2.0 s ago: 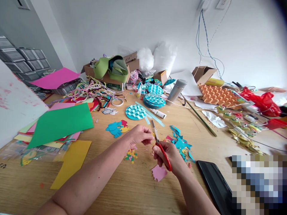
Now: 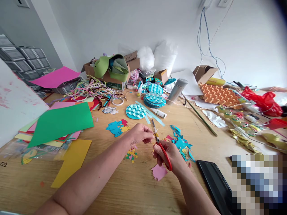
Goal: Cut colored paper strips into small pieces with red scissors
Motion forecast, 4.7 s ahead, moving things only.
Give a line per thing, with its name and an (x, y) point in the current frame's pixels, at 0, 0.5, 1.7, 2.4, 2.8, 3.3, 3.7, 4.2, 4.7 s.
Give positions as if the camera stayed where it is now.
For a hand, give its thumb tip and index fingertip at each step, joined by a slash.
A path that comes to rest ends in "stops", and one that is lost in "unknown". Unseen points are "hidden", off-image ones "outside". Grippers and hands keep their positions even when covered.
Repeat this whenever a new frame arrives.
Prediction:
red-handled scissors: (161, 147) (162, 147) (161, 147) (161, 147) (161, 147) (161, 147) (162, 147) (168, 143) (150, 144)
left hand: (154, 137)/(153, 137) (155, 137)/(154, 136) (154, 138)/(153, 138) (155, 137)/(153, 136) (154, 137)/(153, 137) (154, 137)/(152, 136) (154, 137)/(152, 135) (135, 146)/(137, 149) (136, 145)/(137, 146)
right hand: (150, 147)/(155, 155) (150, 147)/(155, 155) (150, 149)/(155, 154) (150, 147)/(156, 155) (150, 148)/(156, 155) (150, 148)/(156, 155) (150, 147)/(157, 154) (156, 140)/(163, 150) (152, 146)/(150, 145)

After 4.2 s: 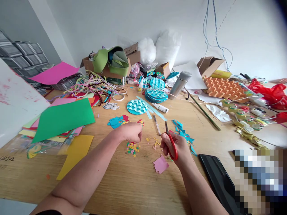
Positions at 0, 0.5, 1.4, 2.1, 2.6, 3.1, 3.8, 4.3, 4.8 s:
red-handled scissors: (170, 137) (151, 139) (170, 135) (175, 134) (174, 135) (172, 136) (162, 140) stops
small yellow paper piece: hidden hidden (156, 134) (159, 132) (159, 134) (158, 134) (158, 125) stops
left hand: (136, 140)/(139, 144) (137, 140)/(139, 141) (152, 135)/(154, 138) (155, 136)/(156, 137) (159, 138)/(157, 137) (157, 134)/(156, 133) (161, 126)/(158, 127) (162, 129)/(160, 129) (162, 130)/(160, 130)
right hand: (158, 135)/(164, 145) (153, 141)/(152, 140) (157, 134)/(161, 135) (163, 130)/(163, 134) (161, 134)/(163, 134) (159, 135)/(162, 135) (153, 137)/(156, 143) stops

